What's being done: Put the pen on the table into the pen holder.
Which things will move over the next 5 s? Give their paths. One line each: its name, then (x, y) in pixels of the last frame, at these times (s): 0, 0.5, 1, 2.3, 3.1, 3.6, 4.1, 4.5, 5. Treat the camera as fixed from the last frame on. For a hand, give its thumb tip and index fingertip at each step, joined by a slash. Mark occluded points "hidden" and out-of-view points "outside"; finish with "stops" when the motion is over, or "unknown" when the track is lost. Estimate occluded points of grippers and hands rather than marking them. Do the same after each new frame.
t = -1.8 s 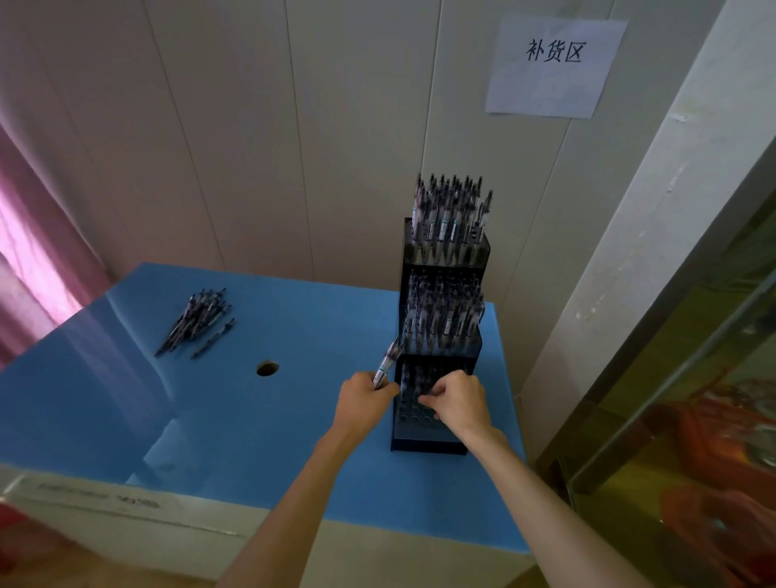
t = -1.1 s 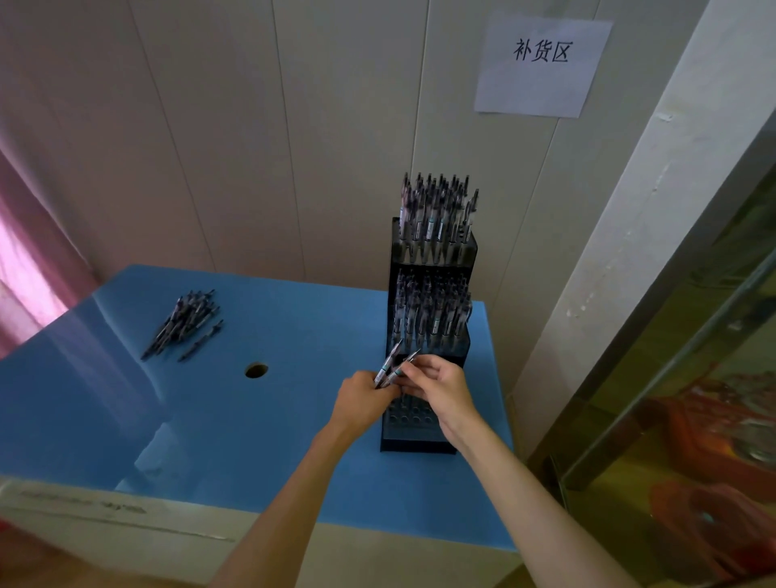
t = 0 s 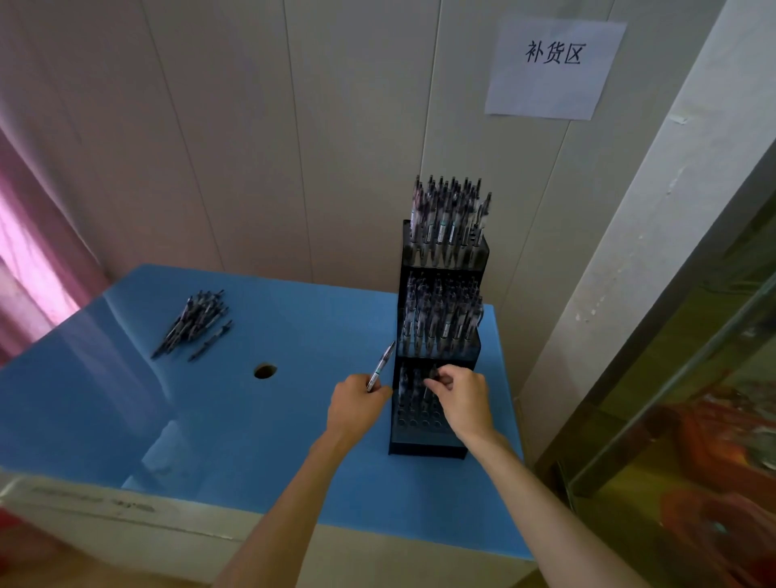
black gel pen: (380, 369) (386, 368) (396, 374) (443, 383) (451, 396) hidden hidden hidden hidden
left hand: (384, 393)/(369, 398) (390, 394)/(374, 398) (399, 397)/(383, 402) (387, 391)/(388, 379) (385, 396)/(391, 386) (313, 399)/(308, 373) (120, 409)/(118, 378) (38, 370)/(51, 351) (91, 323)/(102, 315)
right hand: (425, 380)/(443, 396) (428, 389)/(445, 407) (426, 386)/(431, 403) (440, 372)/(445, 367) (448, 395)/(459, 405) (351, 395)/(353, 377) (196, 401)/(210, 372) (134, 373)/(156, 351) (153, 328)/(168, 317)

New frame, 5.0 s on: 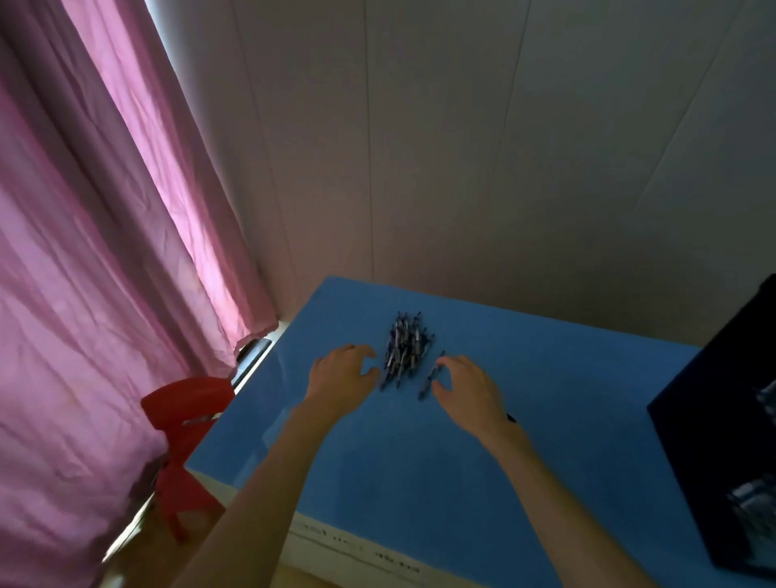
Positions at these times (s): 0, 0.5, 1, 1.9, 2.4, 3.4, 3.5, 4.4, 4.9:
bunch of black gel pens: (401, 342) (401, 342) (389, 345) (382, 338) (387, 315) (365, 314) (367, 324) stops
left hand: (375, 366)/(373, 354) (388, 344)/(378, 349) (395, 349)/(376, 352) (372, 351)/(366, 354) (397, 317)/(381, 325) (378, 315)/(373, 315) (377, 321)/(372, 326) (379, 334)/(362, 342) (374, 335)/(360, 339)
right hand: (434, 377)/(439, 362) (429, 363)/(433, 352) (425, 360)/(430, 352) (437, 370)/(441, 359) (436, 368)/(439, 359) (420, 353)/(422, 343) (419, 355)/(421, 345) (412, 361)/(413, 352) (414, 360)/(414, 351)

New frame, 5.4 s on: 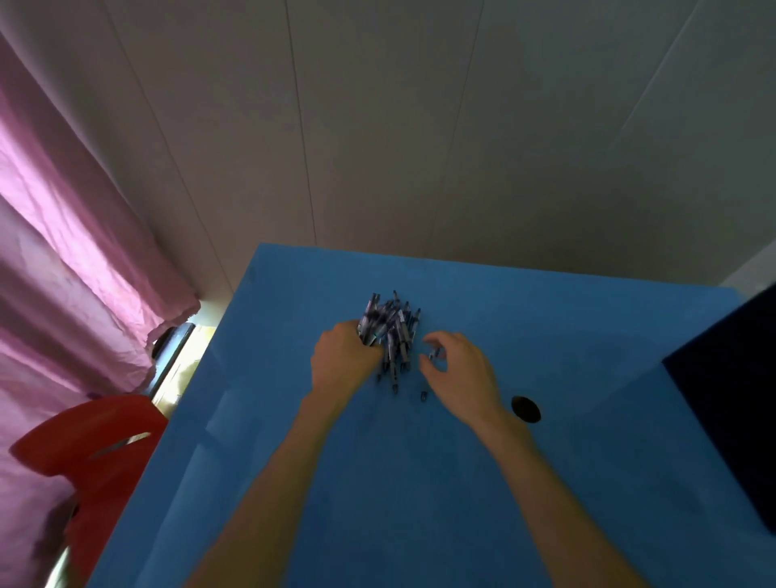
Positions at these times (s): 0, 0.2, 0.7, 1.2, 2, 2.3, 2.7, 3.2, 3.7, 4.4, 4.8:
bunch of black gel pens: (376, 325) (398, 334) (533, 408) outside outside outside outside outside outside outside outside
left hand: (372, 349)/(360, 352) (391, 366)/(380, 367) (523, 446)/(505, 445) outside outside outside outside outside outside outside outside
right hand: (423, 352)/(424, 338) (456, 376)/(459, 359) (617, 474)/(621, 448) outside outside outside outside outside outside outside outside

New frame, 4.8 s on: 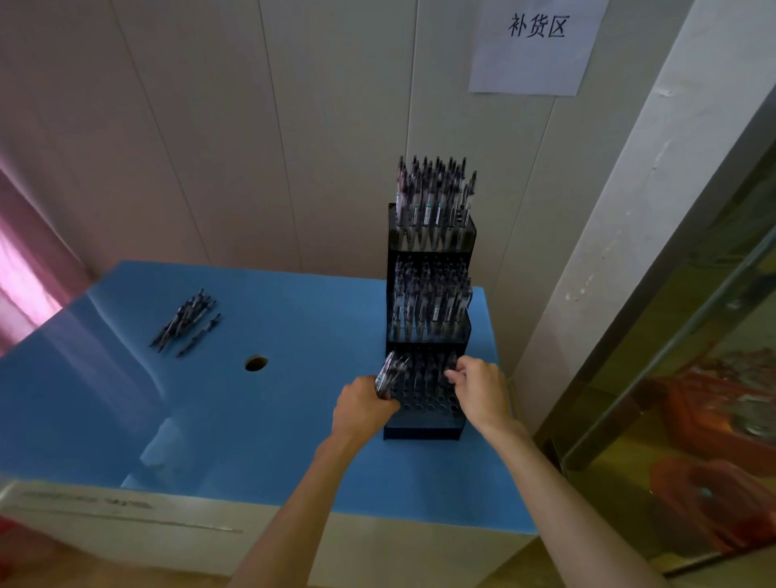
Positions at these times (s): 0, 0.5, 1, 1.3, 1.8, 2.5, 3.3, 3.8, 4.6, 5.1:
bunch of black gel pens: (389, 375) (392, 379) (395, 376) (393, 376) (384, 376) (376, 378) (384, 375) (384, 380) (360, 373) (359, 375)
black gel pen: hidden hidden (407, 378) (411, 378) (462, 360) (461, 363) (455, 372) hidden hidden hidden
black gel pen: hidden hidden hidden hidden hidden hidden hidden (394, 380) (406, 366) (400, 375)
left hand: (388, 406)/(378, 403) (390, 411)/(380, 408) (400, 403)/(390, 406) (401, 404)/(392, 406) (387, 398)/(368, 405) (377, 399)/(360, 405) (386, 398)/(370, 403) (395, 402)/(377, 411) (364, 393)/(344, 398) (364, 395)/(344, 400)
right hand: (447, 372)/(455, 382) (442, 377)/(453, 396) (404, 381)/(402, 392) (417, 375)/(409, 379) (464, 353)/(464, 354) (458, 357)/(461, 364) (436, 385)/(437, 399) (387, 389)/(384, 383) (409, 356)/(412, 357) (401, 367)/(407, 367)

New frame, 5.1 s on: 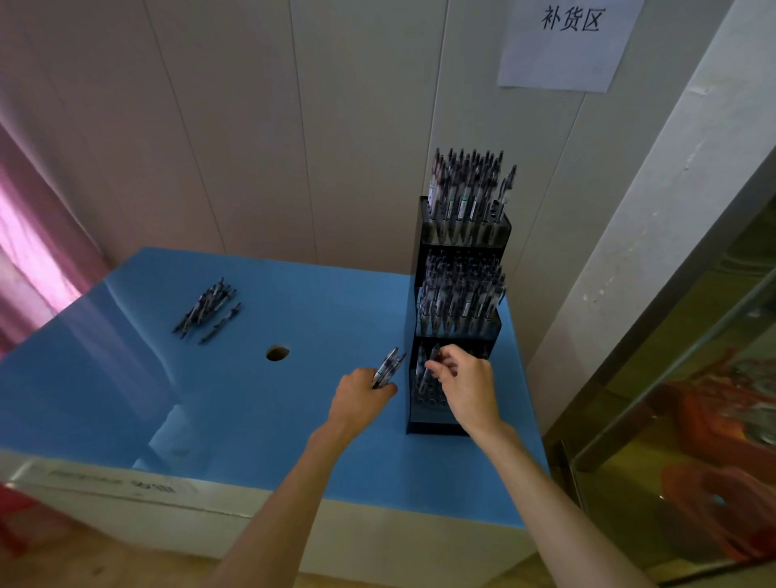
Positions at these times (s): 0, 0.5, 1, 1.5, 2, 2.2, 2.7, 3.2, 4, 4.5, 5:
bunch of black gel pens: (387, 369) (390, 367) (393, 369) (403, 376) (403, 376) (394, 372) (393, 368) (393, 371) (399, 373) (407, 378) hidden
black gel pen: hidden hidden hidden (410, 375) (432, 370) (455, 361) (443, 369) (438, 380) hidden hidden hidden
black gel pen: hidden hidden hidden hidden hidden hidden hidden hidden hidden (419, 376) (464, 365)
left hand: (391, 388)/(372, 393) (394, 386)/(374, 390) (396, 389)/(377, 393) (409, 388)/(391, 404) (404, 398)/(387, 402) (397, 395)/(380, 398) (396, 389)/(379, 392) (396, 393)/(379, 395) (401, 395)/(387, 398) (411, 400)/(394, 405) (395, 392)/(379, 397)
right hand: (429, 362)/(435, 362) (418, 371)/(431, 383) (417, 387)/(424, 400) (403, 379)/(403, 391) (445, 357)/(441, 365) (462, 346)/(462, 356) (438, 364)/(443, 370) (433, 377)/(438, 386) (418, 395)/(415, 393) (418, 378)/(412, 373) (469, 350)/(470, 358)

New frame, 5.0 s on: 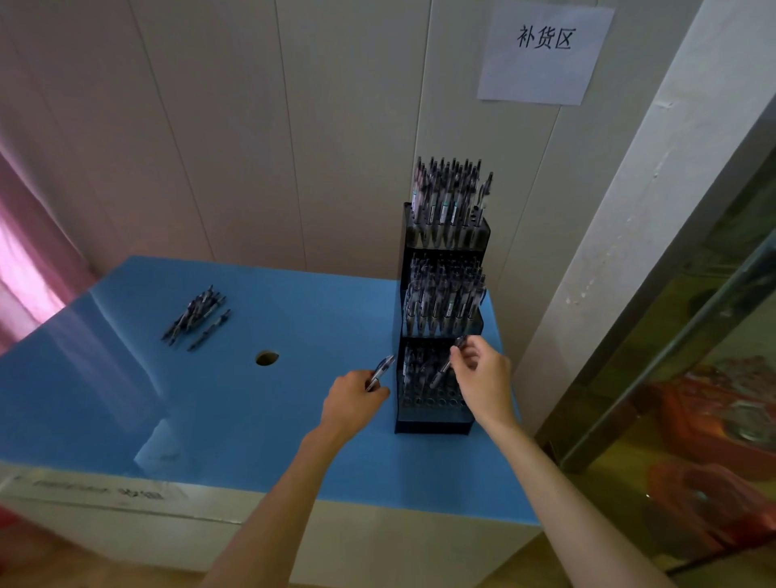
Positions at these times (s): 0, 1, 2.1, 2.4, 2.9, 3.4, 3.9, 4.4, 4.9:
black gel pen: (449, 363) (436, 383) hidden hidden hidden hidden hidden hidden hidden
black gel pen: (380, 372) (388, 369) (450, 365) (462, 366) (446, 380) (443, 383) hidden hidden hidden
left hand: (382, 391)/(366, 396) (386, 390)/(371, 393) (399, 404)/(391, 403) (387, 382)/(382, 379) (383, 380)/(381, 376) (381, 373)/(379, 367) (310, 387)/(305, 368) (95, 406)/(96, 386) (47, 367)/(57, 351)
right hand: (453, 348)/(454, 356) (431, 383)/(431, 390) (464, 353)/(463, 354) (464, 351)/(468, 353) (439, 375)/(447, 378) (446, 384)/(447, 389) (356, 388)/(356, 381) (185, 394)/(191, 380) (139, 360)/(148, 352)

